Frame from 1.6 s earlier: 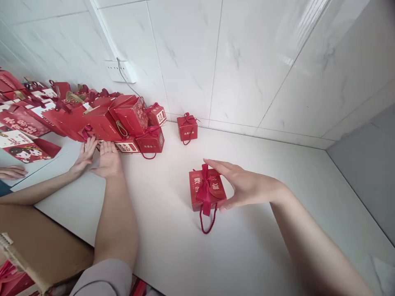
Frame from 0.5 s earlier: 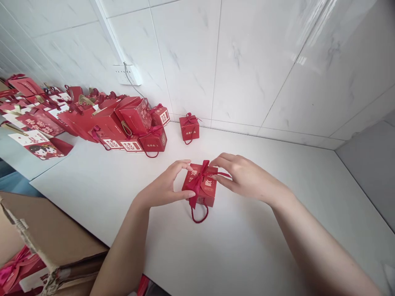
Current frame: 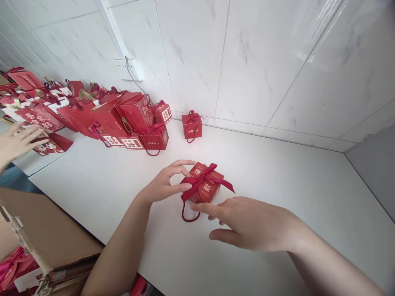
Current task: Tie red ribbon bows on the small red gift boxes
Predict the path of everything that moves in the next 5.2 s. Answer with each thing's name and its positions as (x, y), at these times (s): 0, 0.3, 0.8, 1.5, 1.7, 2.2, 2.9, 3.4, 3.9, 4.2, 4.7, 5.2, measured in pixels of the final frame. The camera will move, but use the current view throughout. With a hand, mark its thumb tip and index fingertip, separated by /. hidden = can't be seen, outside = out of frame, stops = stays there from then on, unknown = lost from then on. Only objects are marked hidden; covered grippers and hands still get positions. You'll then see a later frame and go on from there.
small red gift box with ribbon bow: (202, 184) (203, 184) (202, 183) (195, 191) (195, 190) (196, 189) (203, 190) (197, 201) (196, 205) (197, 205) (194, 205) (194, 204)
left hand: (192, 186)/(192, 183) (188, 175)/(190, 180) (190, 174)/(189, 183) (196, 178)/(185, 186) (200, 185)/(185, 188) (201, 186)/(183, 187) (206, 185)/(188, 189) (202, 194)/(184, 190) (198, 200)/(187, 196) (202, 198)/(184, 197) (199, 198)/(181, 197) (183, 194)/(178, 200)
right hand: (216, 235)/(198, 216) (212, 227)/(206, 223) (207, 238)/(188, 204) (209, 253)/(201, 234) (198, 232)/(208, 237) (202, 230)/(185, 227) (200, 235)/(174, 218) (207, 228)/(198, 226) (218, 199)/(224, 201) (222, 211)/(224, 212) (235, 214)/(239, 211) (204, 196)/(200, 190)

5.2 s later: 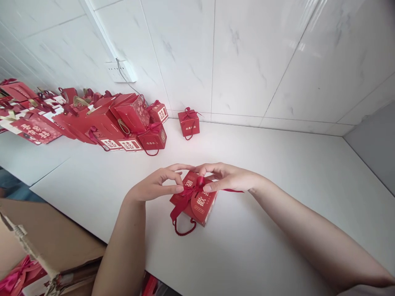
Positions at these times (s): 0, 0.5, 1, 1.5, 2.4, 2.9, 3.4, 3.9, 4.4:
small red gift box with ribbon bow: (196, 198) (195, 199) (195, 199) (197, 199) (199, 204) (201, 203) (202, 204) (202, 205) (199, 203)
left hand: (184, 189)/(180, 196) (198, 199)/(193, 197) (174, 181)/(169, 187) (176, 211)/(166, 227) (179, 216)/(169, 228) (189, 206)/(185, 213) (190, 205)/(190, 209) (192, 213)/(185, 218) (179, 205)/(179, 211)
right hand: (205, 189)/(201, 184) (206, 190)/(216, 193) (204, 190)/(209, 196) (204, 187)/(215, 194) (206, 188)/(214, 194) (204, 189)/(216, 199) (205, 188)/(219, 196) (204, 184)/(197, 192) (208, 190)/(218, 196)

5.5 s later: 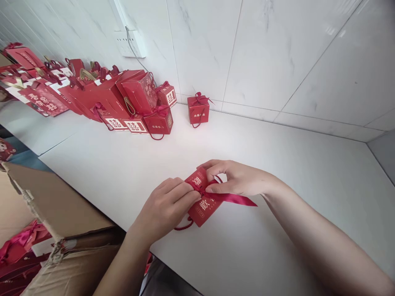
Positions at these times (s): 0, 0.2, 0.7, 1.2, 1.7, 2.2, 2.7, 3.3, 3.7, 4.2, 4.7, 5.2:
left hand: (191, 198)/(200, 198) (194, 202)/(197, 202) (204, 188)/(205, 191) (205, 193)/(203, 196) (174, 181)/(179, 179) (175, 199)/(168, 208) (175, 198)/(172, 210) (177, 194)/(174, 202) (169, 175)/(172, 170) (203, 187)/(202, 188) (203, 187)/(201, 186) (188, 185)/(190, 175)
right hand: (209, 190)/(210, 193) (211, 193)/(211, 196) (210, 187)/(221, 193) (213, 190)/(219, 191) (213, 182)/(207, 191) (212, 189)/(220, 202) (213, 189)/(222, 199) (213, 179)/(218, 186) (215, 184)/(214, 187) (214, 180)/(219, 184) (216, 176)/(215, 180) (227, 173)/(234, 189)

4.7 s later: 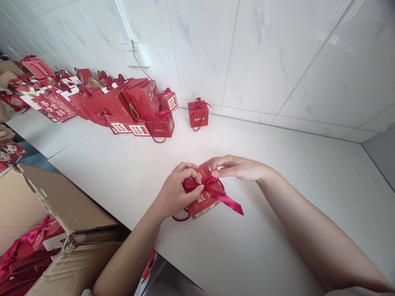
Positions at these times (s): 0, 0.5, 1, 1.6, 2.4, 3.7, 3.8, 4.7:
small red gift box with ribbon bow: (202, 192) (200, 192) (198, 193) (199, 187) (199, 187) (195, 188) (195, 188) (197, 194)
left hand: (202, 186)/(200, 185) (188, 183)/(190, 175) (192, 185)/(192, 190) (194, 164)/(196, 179) (194, 171)/(189, 182) (194, 185)/(180, 186) (193, 185)/(179, 185) (199, 186)/(185, 188)
right hand: (213, 175)/(213, 179) (224, 172)/(230, 187) (224, 193)/(223, 210) (204, 179)/(203, 173) (202, 177)/(199, 176) (207, 177)/(210, 184) (207, 177)/(210, 184) (204, 177)/(205, 186)

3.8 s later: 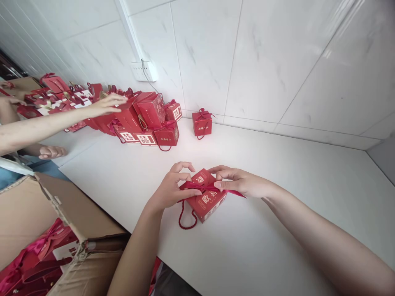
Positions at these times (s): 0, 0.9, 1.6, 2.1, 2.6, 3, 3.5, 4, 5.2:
small red gift box with ribbon bow: (203, 195) (205, 201) (197, 199) (200, 198) stops
left hand: (201, 191)/(187, 192) (207, 193)/(193, 195) (192, 175)/(198, 184) (204, 190)/(200, 191) (193, 175)/(199, 187) (203, 187)/(195, 193) (195, 181)/(191, 193) (175, 180)/(179, 186) (175, 178)/(180, 172)
right hand: (215, 183)/(217, 191) (212, 183)/(212, 193) (211, 186)/(211, 195) (212, 184)/(216, 194) (212, 179)/(214, 191) (212, 183)/(217, 192) (213, 178)/(209, 189) (212, 177)/(212, 180) (208, 179)/(205, 179)

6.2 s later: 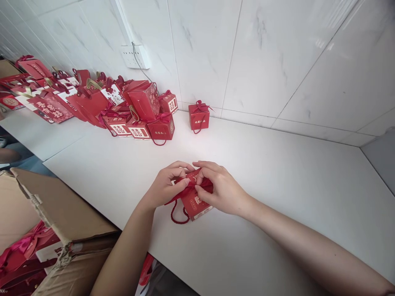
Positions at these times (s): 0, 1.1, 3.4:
small red gift box with ribbon bow: (196, 195) (195, 189) (205, 160)
left hand: (188, 180)/(180, 188) (185, 169)/(183, 172) outside/(113, 278)
right hand: (199, 188)/(198, 188) (208, 174)/(214, 181) (218, 158)/(215, 146)

